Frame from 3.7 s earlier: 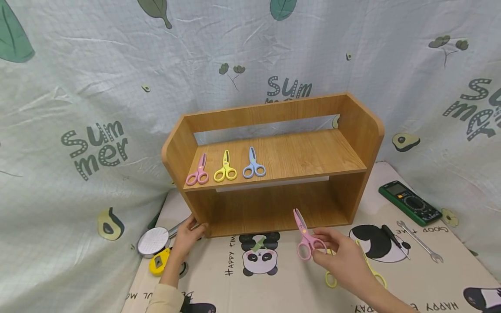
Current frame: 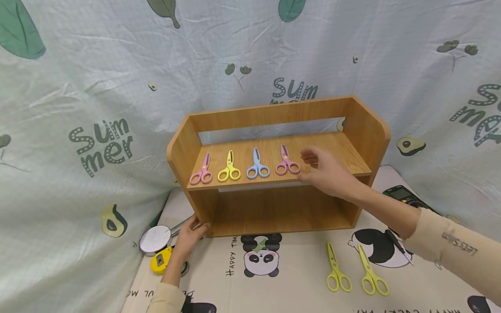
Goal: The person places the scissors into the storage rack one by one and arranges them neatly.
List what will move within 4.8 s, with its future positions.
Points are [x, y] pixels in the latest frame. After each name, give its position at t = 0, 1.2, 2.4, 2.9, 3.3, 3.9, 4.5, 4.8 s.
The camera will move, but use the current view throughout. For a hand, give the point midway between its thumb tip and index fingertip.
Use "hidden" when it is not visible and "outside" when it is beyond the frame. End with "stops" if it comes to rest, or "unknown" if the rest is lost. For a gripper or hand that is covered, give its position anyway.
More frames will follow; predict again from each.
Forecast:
yellow scissors: [335, 270] [335, 270] [336, 269] [335, 271] [335, 271] [337, 272] [340, 268] [341, 260]
right hand: [295, 166] [332, 265] [333, 277] [334, 279] [335, 279] [338, 279] [341, 274] [344, 265]

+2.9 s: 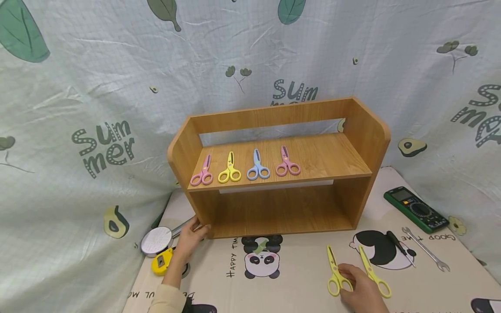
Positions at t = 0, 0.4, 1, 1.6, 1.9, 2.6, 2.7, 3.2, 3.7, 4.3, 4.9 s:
yellow scissors: [336, 272] [336, 273] [338, 274] [340, 269] [341, 260] [343, 217] [341, 208] [328, 168] [316, 159] stops
right hand: [336, 281] [336, 280] [339, 281] [342, 275] [345, 266] [346, 222] [344, 213] [331, 170] [318, 161] [313, 161] [313, 164]

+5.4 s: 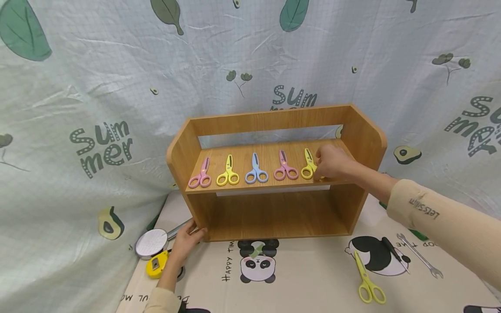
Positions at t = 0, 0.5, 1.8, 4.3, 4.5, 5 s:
yellow scissors: [366, 281] [366, 281] [366, 281] [369, 277] [369, 273] [366, 236]
right hand: [310, 169] [314, 189] [366, 283] [372, 288] [371, 282] [365, 238]

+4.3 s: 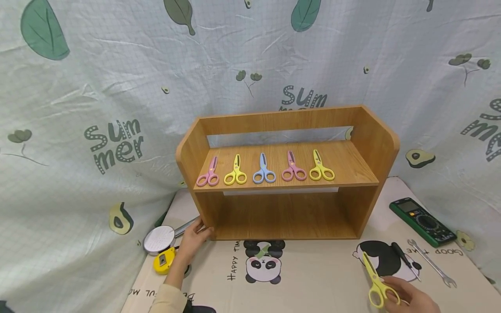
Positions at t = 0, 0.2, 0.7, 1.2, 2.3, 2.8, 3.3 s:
yellow scissors: [377, 283] [377, 277] [374, 238] [359, 191] [345, 163] [348, 162] hidden
right hand: [380, 294] [379, 287] [374, 242] [361, 196] [344, 167] [348, 165] unknown

